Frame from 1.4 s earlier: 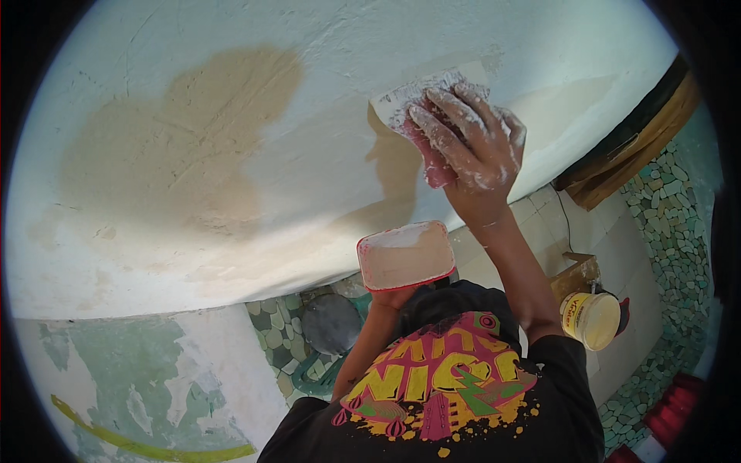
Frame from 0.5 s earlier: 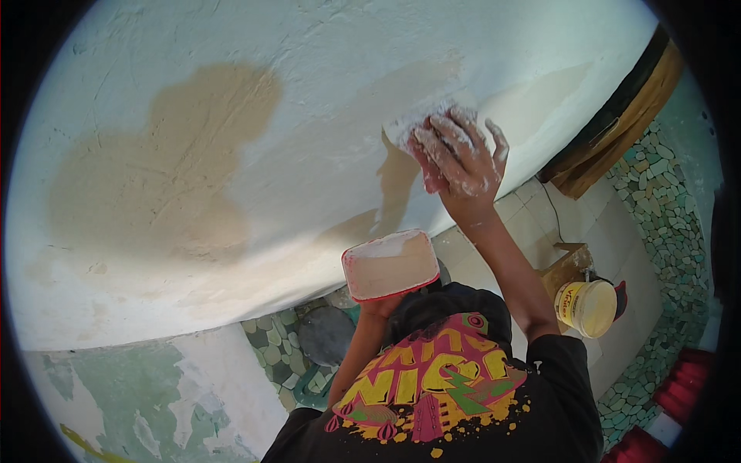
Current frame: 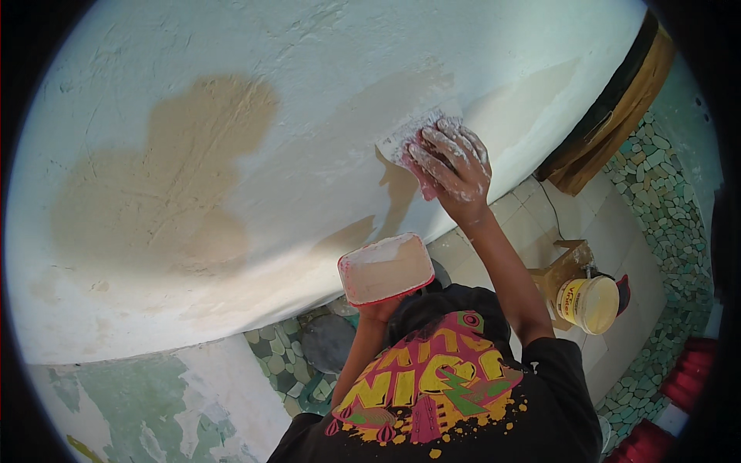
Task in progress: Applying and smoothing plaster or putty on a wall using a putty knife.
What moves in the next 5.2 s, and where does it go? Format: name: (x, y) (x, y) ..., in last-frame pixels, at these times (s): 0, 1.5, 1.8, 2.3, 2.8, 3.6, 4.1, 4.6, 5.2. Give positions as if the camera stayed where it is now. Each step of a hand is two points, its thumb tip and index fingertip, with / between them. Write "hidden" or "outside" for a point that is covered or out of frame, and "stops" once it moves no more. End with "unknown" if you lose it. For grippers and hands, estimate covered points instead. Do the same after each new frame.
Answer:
pink plaster-covered putty scraper: (418, 146) (461, 123) (455, 131) (400, 135) (416, 153) (425, 136) (426, 144) (426, 145) (449, 205)
red rectangular tub of putty: hidden (383, 268) (384, 268) (383, 269) (383, 268) (380, 268) (382, 265) (386, 261) (401, 251)
right hand: (423, 169)/(416, 151) (465, 131)/(464, 114) (453, 139)/(452, 134) (405, 150)/(412, 113) (415, 171)/(409, 143) (427, 158)/(426, 130) (425, 163)/(420, 133) (431, 164)/(423, 133) (460, 219)/(454, 188)

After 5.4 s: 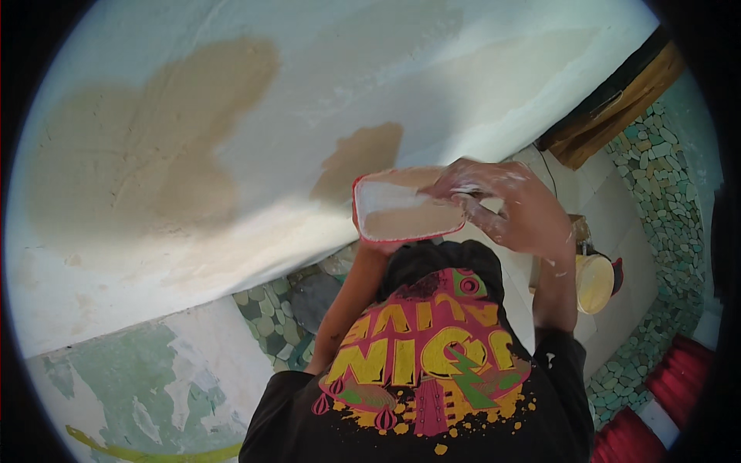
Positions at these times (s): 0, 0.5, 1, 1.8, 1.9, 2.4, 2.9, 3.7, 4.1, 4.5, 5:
pink plaster-covered putty scraper: (446, 194) (417, 224) (434, 207) (458, 99) (437, 91) (429, 87) (422, 71) (464, 54) (486, 55) (486, 54) (456, 65)
red rectangular tub of putty: (405, 206) (416, 213) (425, 216) (405, 218) (407, 219) (402, 223) (401, 220) stops
left hand: (403, 200)/(408, 177) (361, 195)/(405, 178) (367, 199)/(407, 183) (361, 203)/(394, 187) (356, 204)/(395, 188) (352, 208)/(392, 192) unknown
right hand: (469, 194)/(456, 170) (431, 226)/(415, 211) (451, 212)/(439, 189) (466, 120)/(467, 94) (435, 111)/(424, 93) (427, 110)/(420, 90) (426, 98)/(419, 74) (465, 81)/(459, 53) (482, 72)/(479, 46) (485, 77)/(480, 46) (459, 82)/(454, 58)

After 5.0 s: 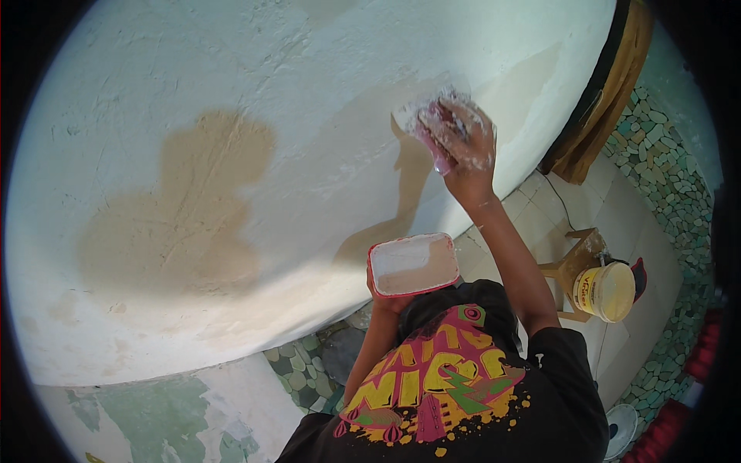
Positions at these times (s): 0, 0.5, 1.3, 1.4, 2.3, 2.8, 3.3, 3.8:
pink plaster-covered putty scraper: (431, 125) (440, 137) (403, 139) (415, 156) (397, 147) (368, 172) (373, 180) (373, 184)
red rectangular tub of putty: (413, 266) (418, 263) (415, 268) (416, 269) hidden hidden hidden (360, 315)
right hand: (436, 140)/(427, 120) (441, 153)/(436, 138) (410, 163)/(402, 136) (418, 174)/(407, 153) (400, 174)/(385, 152) (371, 193)/(355, 176) (371, 201)/(359, 182) (370, 202)/(361, 184)

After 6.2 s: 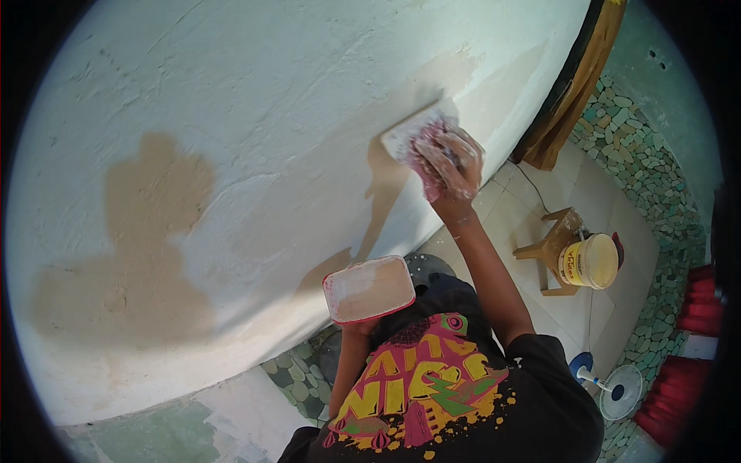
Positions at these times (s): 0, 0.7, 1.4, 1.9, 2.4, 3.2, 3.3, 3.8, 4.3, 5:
pink plaster-covered putty scraper: (423, 141) (454, 141) (406, 146) (438, 140) (422, 172) (402, 174) (393, 191) (378, 187) (372, 193) (395, 179)
red rectangular tub of putty: (368, 289) (366, 293) (362, 299) (359, 303) (362, 300) (350, 302) (351, 301) (354, 302) (355, 302) (360, 298)
right hand: (415, 163)/(418, 146) (455, 170)/(454, 140) (394, 178)/(407, 135) (436, 177)/(435, 133) (412, 209)/(404, 163) (389, 199)/(387, 163) (381, 216)/(373, 180) (390, 216)/(377, 176) (395, 218)/(371, 185) (406, 201)/(399, 169)

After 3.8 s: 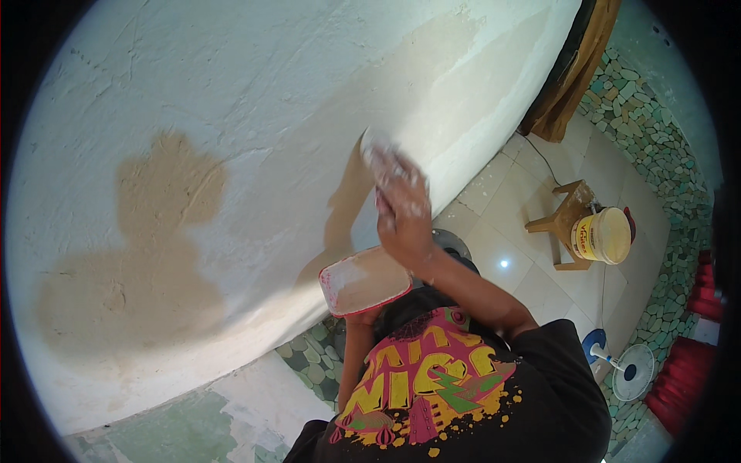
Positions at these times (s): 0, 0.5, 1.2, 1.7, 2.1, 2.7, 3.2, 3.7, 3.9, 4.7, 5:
pink plaster-covered putty scraper: (380, 160) (374, 167) (397, 150) (384, 170) (434, 86) (422, 131) (408, 136) (428, 128) (469, 130) (472, 182) (471, 176)
red rectangular tub of putty: (365, 281) (366, 281) (371, 277) (373, 279) (385, 275) (415, 267) (416, 277) (420, 275) (411, 278) (391, 280) (381, 286)
left hand: (336, 275)/(359, 255) (337, 275)/(362, 255) (340, 268)/(368, 250) (342, 272)/(366, 254) (356, 272)/(377, 253) (385, 268)/(399, 248) (386, 278)/(402, 255) (388, 281)/(403, 255) (381, 289)/(394, 261) (360, 278)/(375, 259) unknown
right hand: (395, 190)/(378, 148) (400, 191)/(372, 158) (410, 173)/(400, 140) (402, 203)/(376, 177) (463, 130)/(430, 127) (446, 165)/(417, 142) (424, 153)/(407, 131) (442, 145)/(426, 120) (484, 135)/(468, 119) (485, 202)/(479, 184) (475, 190)/(476, 175)

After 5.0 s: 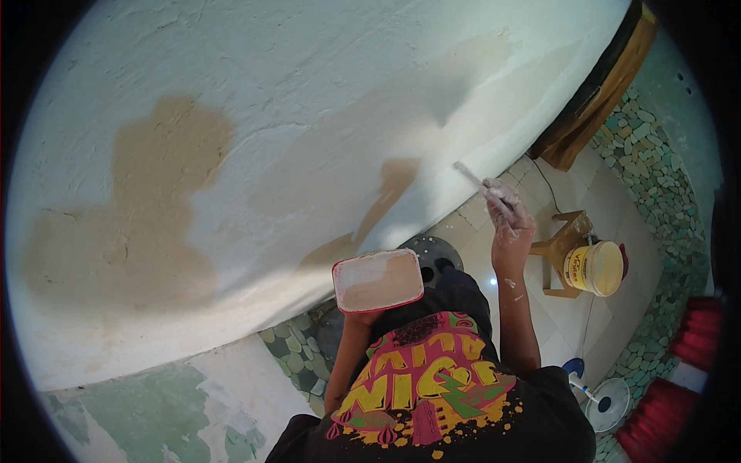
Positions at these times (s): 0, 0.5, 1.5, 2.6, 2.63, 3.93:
pink plaster-covered putty scraper: (484, 189) (459, 207) (442, 194) (449, 124) (448, 122) (438, 136)
red rectangular tub of putty: (376, 283) (361, 289) (366, 282) (372, 280) (373, 278) (408, 250)
right hand: (485, 202)/(489, 188) (483, 219)/(485, 213) (460, 209)/(487, 171) (464, 131)/(467, 118) (463, 130)/(468, 116) (452, 142)/(456, 124)

